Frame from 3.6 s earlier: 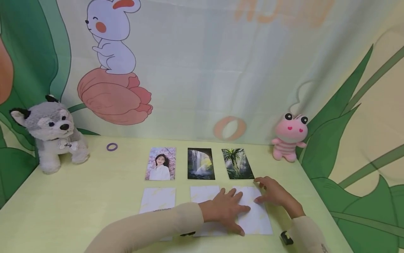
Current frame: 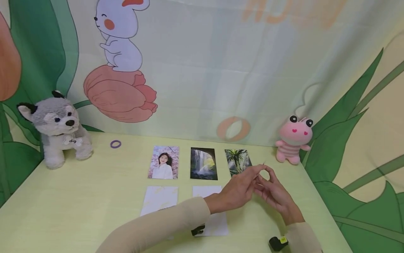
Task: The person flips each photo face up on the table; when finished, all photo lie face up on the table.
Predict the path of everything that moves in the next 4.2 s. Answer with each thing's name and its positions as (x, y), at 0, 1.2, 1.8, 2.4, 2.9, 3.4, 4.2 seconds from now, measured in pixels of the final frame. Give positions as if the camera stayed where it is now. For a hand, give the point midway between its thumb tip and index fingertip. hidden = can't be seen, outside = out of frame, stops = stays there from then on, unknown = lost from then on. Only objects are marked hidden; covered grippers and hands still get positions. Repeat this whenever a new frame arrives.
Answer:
parrot photo: (260, 172) (256, 180) (255, 186) (253, 194) (254, 199) (255, 205) (256, 207)
left hand: (255, 170) (243, 175) (238, 193) (239, 201) (243, 211) (245, 218) (245, 222)
right hand: (256, 168) (266, 170) (264, 170) (258, 173) (254, 177) (253, 184) (253, 186)

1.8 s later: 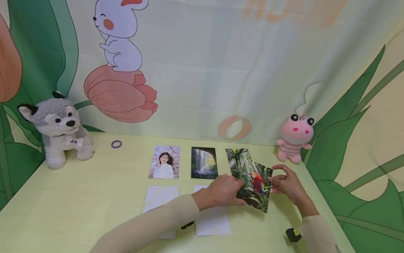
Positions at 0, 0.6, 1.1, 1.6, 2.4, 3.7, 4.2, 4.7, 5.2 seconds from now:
parrot photo: (256, 185) (254, 193) (255, 198) (256, 205) stops
left hand: (239, 193) (241, 200) (244, 210) (246, 218) (246, 222) (213, 208) (206, 216) stops
right hand: (265, 169) (259, 172) (255, 177) (254, 184) (254, 185) (228, 172) (216, 179) (214, 181) (212, 184)

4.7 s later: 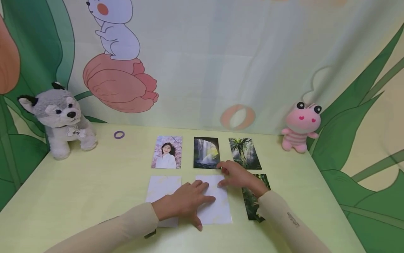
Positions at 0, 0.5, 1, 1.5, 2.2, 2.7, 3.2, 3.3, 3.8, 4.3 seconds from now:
aurora photo: (213, 199) (213, 198) (214, 199) (213, 192) (221, 176) (223, 167) (224, 157) stops
left hand: (208, 207) (207, 208) (208, 208) (213, 199) (227, 182) (226, 171) (223, 160) (223, 156) (224, 149) (223, 148)
right hand: (216, 172) (214, 175) (216, 174) (218, 166) (227, 153) (227, 145) (226, 144) (223, 146) (223, 145) (226, 146)

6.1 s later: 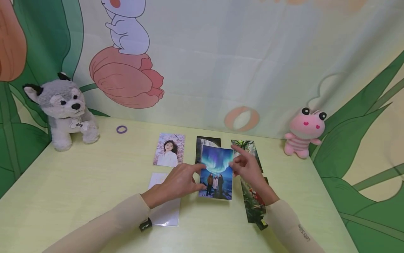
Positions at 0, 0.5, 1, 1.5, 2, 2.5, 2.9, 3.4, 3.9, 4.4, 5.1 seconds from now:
aurora photo: (217, 173) (213, 182) (214, 192) (214, 197) stops
left hand: (206, 174) (205, 183) (204, 196) (203, 199) (203, 200) (203, 199) (188, 189) (169, 190) (165, 199) stops
right hand: (227, 152) (224, 162) (221, 171) (219, 176) (217, 177) (218, 173) (206, 166) (188, 169) (178, 173) (177, 165) (177, 173)

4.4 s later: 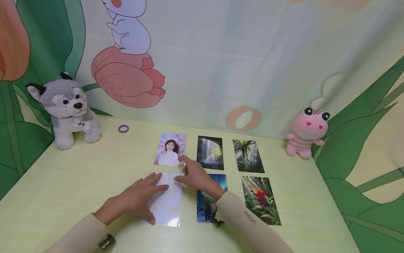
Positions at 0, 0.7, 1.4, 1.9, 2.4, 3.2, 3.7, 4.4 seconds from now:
potted monstera photo: (163, 199) (163, 198) (175, 172) (181, 162) (177, 154) (171, 150) (173, 158) (171, 160)
left hand: (166, 198) (166, 196) (185, 175) (183, 165) (174, 150) (167, 146) (169, 140) (167, 144)
right hand: (178, 165) (178, 172) (188, 150) (192, 147) (188, 147) stops

